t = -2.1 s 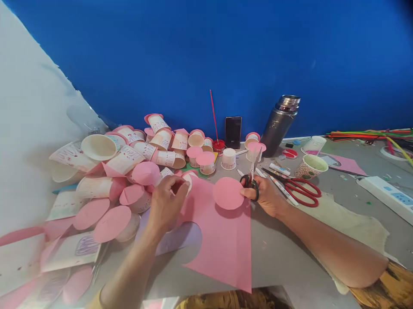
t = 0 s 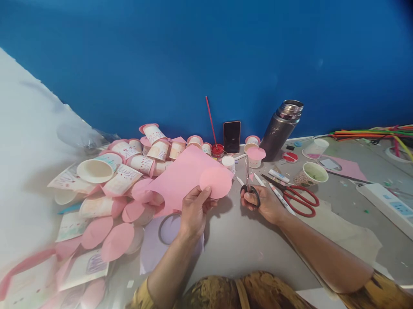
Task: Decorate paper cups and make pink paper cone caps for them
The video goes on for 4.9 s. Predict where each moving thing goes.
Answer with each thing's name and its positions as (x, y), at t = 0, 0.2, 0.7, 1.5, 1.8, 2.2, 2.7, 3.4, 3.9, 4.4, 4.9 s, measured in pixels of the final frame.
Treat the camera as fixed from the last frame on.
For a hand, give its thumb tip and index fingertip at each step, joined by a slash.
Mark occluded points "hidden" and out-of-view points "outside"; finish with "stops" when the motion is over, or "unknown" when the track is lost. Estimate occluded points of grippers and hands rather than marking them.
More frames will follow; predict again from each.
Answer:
pink paper circle: (216, 182) (212, 181) (213, 186) (225, 197) (228, 201) (214, 194) stops
black-handled scissors: (248, 191) (246, 192) (239, 201) (254, 193) (254, 196) (241, 205) (236, 208) stops
left hand: (213, 187)/(210, 192) (213, 186)/(210, 189) (223, 191)/(220, 194) (232, 205)/(232, 196) (232, 201)/(232, 198) (220, 188)/(219, 190) (217, 188)/(213, 188) (216, 189)/(213, 189) (217, 190)/(215, 190) (217, 191)/(213, 191) (217, 190)/(213, 194)
right hand: (244, 190)/(243, 196) (242, 194)/(240, 201) (242, 204)/(235, 215) (242, 204)/(243, 202) (238, 205)/(244, 204) (241, 209)/(236, 217) (234, 217)/(235, 221) (232, 215)/(236, 222) stops

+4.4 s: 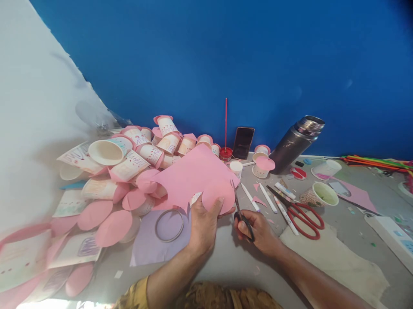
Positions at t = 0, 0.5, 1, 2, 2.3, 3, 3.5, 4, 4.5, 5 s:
pink paper circle: (219, 197) (219, 197) (220, 199) (220, 202) (220, 202) (234, 219) (237, 208) (235, 208) (233, 216) (228, 219)
black-handled scissors: (240, 215) (240, 215) (245, 214) (243, 217) (242, 217) (258, 206) (263, 202) (259, 201) (253, 204) (249, 214)
left hand: (225, 195)/(220, 194) (225, 195)/(219, 197) (228, 198)/(224, 196) (223, 201)/(222, 205) (223, 202)/(221, 204) (242, 219)/(242, 216) (242, 215)/(240, 214) (238, 210)/(238, 210) (232, 213)/(231, 212) (230, 206)/(223, 211)
right hand: (234, 222)/(238, 230) (234, 222)/(239, 231) (249, 219)/(240, 230) (244, 225)/(241, 233) (242, 225)/(241, 233) (244, 213)/(247, 210) (247, 206)/(250, 205) (244, 205)/(248, 207) (255, 206)/(251, 220) (235, 223)/(242, 225)

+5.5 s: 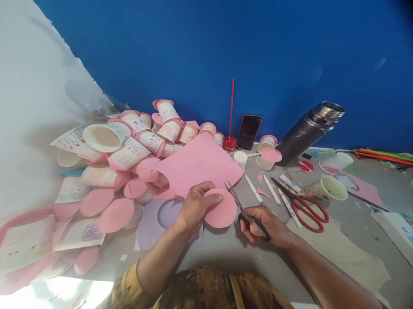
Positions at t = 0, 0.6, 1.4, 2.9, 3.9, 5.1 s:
pink paper circle: (220, 209) (217, 210) (216, 210) (237, 225) (228, 206) (237, 197)
black-handled scissors: (245, 216) (243, 218) (242, 220) (255, 221) (278, 209) (284, 209)
left hand: (225, 196)/(213, 199) (223, 198)/(213, 200) (221, 199)/(212, 200) (236, 207)/(227, 209) (231, 191)/(223, 199) (234, 200)/(228, 199)
right hand: (247, 227)/(245, 234) (241, 232)/(246, 235) (239, 230)/(246, 235) (246, 231)/(239, 225) (282, 212)/(284, 220) (246, 199)/(249, 206)

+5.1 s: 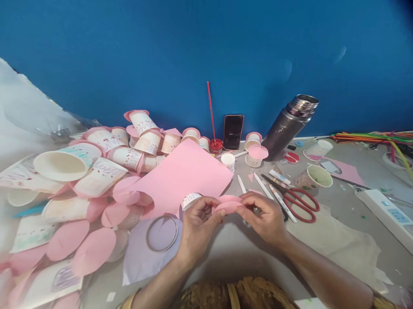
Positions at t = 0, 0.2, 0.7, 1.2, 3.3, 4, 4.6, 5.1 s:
left hand: (225, 209)/(219, 208) (228, 210)/(221, 199) (227, 210)/(228, 214) (227, 209)/(229, 216) unknown
right hand: (238, 205)/(242, 213) (238, 206)/(242, 213) (236, 207)/(240, 211) (236, 208)/(237, 205) (229, 221)/(230, 212) (234, 221)/(231, 214) (232, 217)/(233, 202) (246, 206)/(242, 206)

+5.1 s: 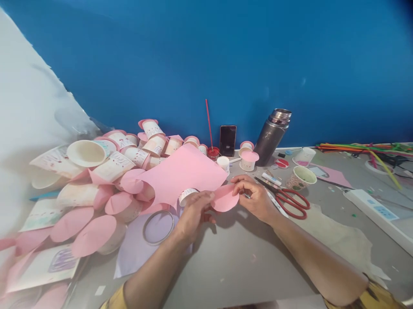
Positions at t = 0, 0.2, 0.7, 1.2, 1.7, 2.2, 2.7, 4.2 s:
pink paper circle: (225, 197) (222, 197) (221, 196) (214, 192) (203, 187) (206, 186) stops
black-handled scissors: (267, 206) (267, 206) (267, 206) (267, 204) (243, 195) (235, 220) stops
left hand: (216, 195)/(218, 201) (218, 199)/(217, 205) (217, 197)/(216, 200) (213, 193)/(207, 200) (202, 184)/(200, 186) (200, 187)/(196, 184) (203, 188)/(198, 183) (205, 189)/(206, 197)
right hand: (238, 197)/(234, 198) (235, 197)/(233, 197) (264, 197)/(268, 200) (266, 207)/(269, 212) (245, 194)/(238, 206) (227, 234)/(233, 233) (224, 230)/(233, 232) (222, 232)/(236, 237)

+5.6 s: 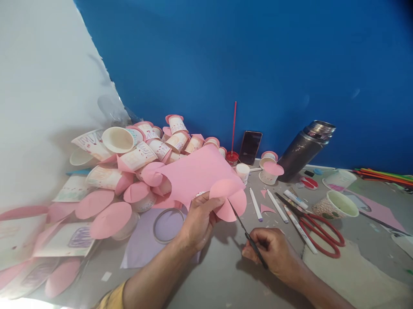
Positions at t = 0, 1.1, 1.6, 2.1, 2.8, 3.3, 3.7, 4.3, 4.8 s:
pink paper circle: (228, 199) (238, 213) (259, 238) (253, 223) (250, 205) (242, 210) (238, 215) (238, 216) (236, 225)
black-handled scissors: (250, 239) (262, 220) (240, 214) (269, 211) (267, 199) stops
left hand: (226, 197)/(229, 198) (237, 211)/(239, 215) (261, 234)/(258, 239) (251, 219)/(245, 217) (244, 212)/(239, 211) (244, 214)/(240, 205) (248, 215)/(243, 207) (244, 210)/(238, 199) (242, 214)/(236, 207)
right hand: (236, 249)/(262, 256) (256, 227)/(271, 234) (250, 239)/(259, 245) (260, 219)/(259, 215) (272, 195)/(267, 209) (249, 209)/(257, 216) (247, 214)/(257, 222) (248, 222)/(259, 229) (244, 228)/(251, 230)

